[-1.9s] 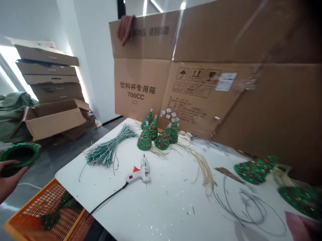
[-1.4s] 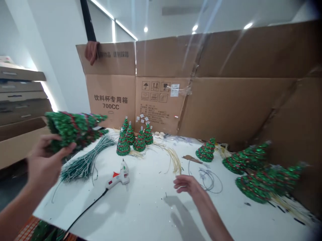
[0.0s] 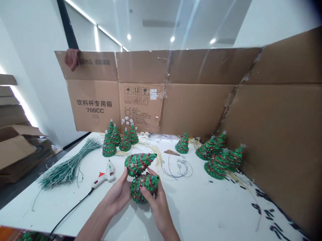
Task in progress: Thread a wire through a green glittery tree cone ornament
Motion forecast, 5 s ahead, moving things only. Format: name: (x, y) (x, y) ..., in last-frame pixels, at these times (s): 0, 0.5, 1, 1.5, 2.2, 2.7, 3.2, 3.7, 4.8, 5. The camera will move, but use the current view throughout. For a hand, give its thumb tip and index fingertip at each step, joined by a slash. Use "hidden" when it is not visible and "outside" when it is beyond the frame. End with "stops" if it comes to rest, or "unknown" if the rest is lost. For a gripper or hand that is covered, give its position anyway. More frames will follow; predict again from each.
green glittery tree cone: (138, 163) (135, 166) (133, 169) (131, 163) (125, 163) stops
green glittery tree cone: (143, 187) (144, 192) (151, 199) (153, 191) (135, 188) (137, 191) stops
thin wire with clear star topper: hidden hidden hidden hidden hidden (184, 167) (192, 157) (191, 146) (155, 164) (151, 169)
left hand: (130, 168)/(144, 169) (132, 174)/(144, 177) (126, 174)/(131, 175) (126, 166)/(126, 166) (140, 194)/(133, 178) (141, 199)/(136, 182) (142, 200)/(136, 183) (140, 199)/(132, 179) (134, 185)/(134, 200) (133, 185)/(133, 200)
right hand: (143, 185)/(148, 169) (143, 189)/(146, 177) (152, 196)/(156, 180) (151, 183)/(156, 173) (164, 174)/(162, 171) (185, 161)/(188, 159) (188, 153)/(190, 153) (198, 141)/(182, 136) (172, 140)/(168, 144) (167, 160)/(166, 150)

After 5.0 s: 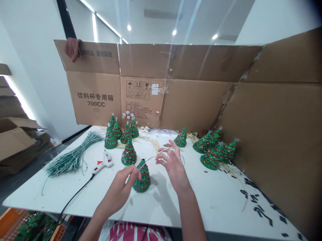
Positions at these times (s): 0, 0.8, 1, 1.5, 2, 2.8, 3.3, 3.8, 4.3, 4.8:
thin wire with clear star topper: (155, 156) (165, 172) (163, 173) (165, 173) (164, 176) (163, 155) (161, 162) (161, 169) (164, 174) (165, 180)
left hand: (139, 169)/(139, 182) (142, 178)/(144, 179) (144, 182)/(144, 180) (145, 184)/(145, 185) (144, 182)/(146, 185) (147, 177)/(142, 162) (146, 184)/(142, 171) stops
right hand: (170, 148)/(168, 140) (158, 167)/(154, 174) (156, 167)/(151, 175) (156, 168)/(152, 176) (146, 179)/(146, 182) (148, 156)/(149, 158) (147, 164)/(148, 167) (148, 173)/(148, 175) (148, 175)/(148, 178) (148, 180)/(147, 182)

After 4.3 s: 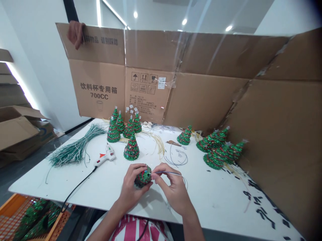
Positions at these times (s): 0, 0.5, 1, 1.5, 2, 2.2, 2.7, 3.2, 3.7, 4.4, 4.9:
thin wire with clear star topper: (170, 173) (171, 178) (171, 180) (171, 182) (171, 183) (171, 181) (170, 177) (166, 164) (163, 157) (165, 156) (164, 161)
left hand: (149, 182)/(146, 169) (150, 181)/(147, 170) (150, 181)/(147, 170) (150, 182)/(147, 170) (150, 181)/(147, 170) (150, 181)/(147, 170) (148, 180)/(146, 169) (147, 177)/(143, 166) (148, 178)/(143, 165) (162, 156)/(168, 155) (154, 156)/(158, 159)
right hand: (153, 172)/(152, 176) (153, 177)/(151, 179) (153, 177)/(151, 179) (152, 180)/(150, 182) (152, 181)/(151, 182) (154, 180)/(151, 182) (151, 176)/(150, 177) (152, 159)/(144, 162) (145, 154)/(138, 158) (150, 157)/(140, 157) (150, 163)/(149, 152)

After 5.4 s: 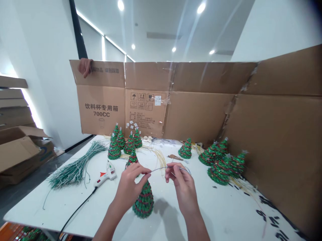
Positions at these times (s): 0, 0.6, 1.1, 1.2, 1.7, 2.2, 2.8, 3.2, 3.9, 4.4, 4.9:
thin wire with clear star topper: (169, 167) (169, 164) (168, 164) (168, 164) (166, 164) (163, 165) (159, 165) (160, 166) (153, 168) (150, 171) (149, 173)
left hand: (150, 173)/(151, 175) (151, 175)/(152, 176) (149, 175)/(150, 173) (148, 173)/(149, 173) (150, 175)/(152, 175) (146, 174)/(147, 178) (146, 175)/(147, 178) (146, 175)/(148, 176) (145, 175)/(146, 178) (147, 178)/(146, 178) (147, 179)/(147, 177)
right hand: (175, 164)/(167, 167) (170, 162)/(162, 164) (161, 161)/(154, 164) (157, 162)/(151, 166) (155, 161)/(150, 167) (164, 158)/(158, 167) (156, 159)/(150, 168) (149, 162)/(149, 176) (145, 167)/(148, 166) (148, 166)/(145, 169) (150, 165)/(145, 166)

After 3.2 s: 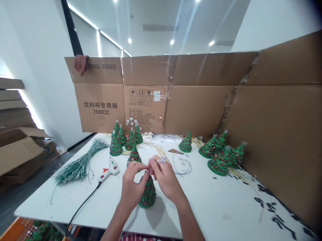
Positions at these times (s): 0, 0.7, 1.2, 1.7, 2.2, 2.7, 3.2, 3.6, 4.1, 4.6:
green glittery tree cone: (147, 191) (148, 191) (148, 191) (148, 190) (147, 190) (148, 186) (144, 188) (142, 190) (139, 194) (110, 199)
thin wire with clear star topper: (161, 161) (153, 163) (151, 166) (151, 167) (152, 169) (150, 157) (147, 159) (147, 163) (145, 163) (121, 188)
left hand: (147, 170)/(149, 170) (147, 170)/(147, 173) (148, 173)/(148, 172) (148, 173)/(148, 171) (150, 176)/(150, 169) (149, 165)/(150, 158) (147, 168)/(148, 161) (148, 171)/(149, 163) (145, 171)/(145, 165) (111, 172)/(110, 165)
right hand: (150, 157)/(151, 170) (146, 162)/(149, 161) (149, 161)/(146, 164) (151, 160)/(146, 161) (153, 161)/(148, 159) (147, 150)/(143, 150) (147, 152)/(141, 154) (145, 155)/(141, 158) (154, 156)/(146, 160) (129, 173)/(129, 179)

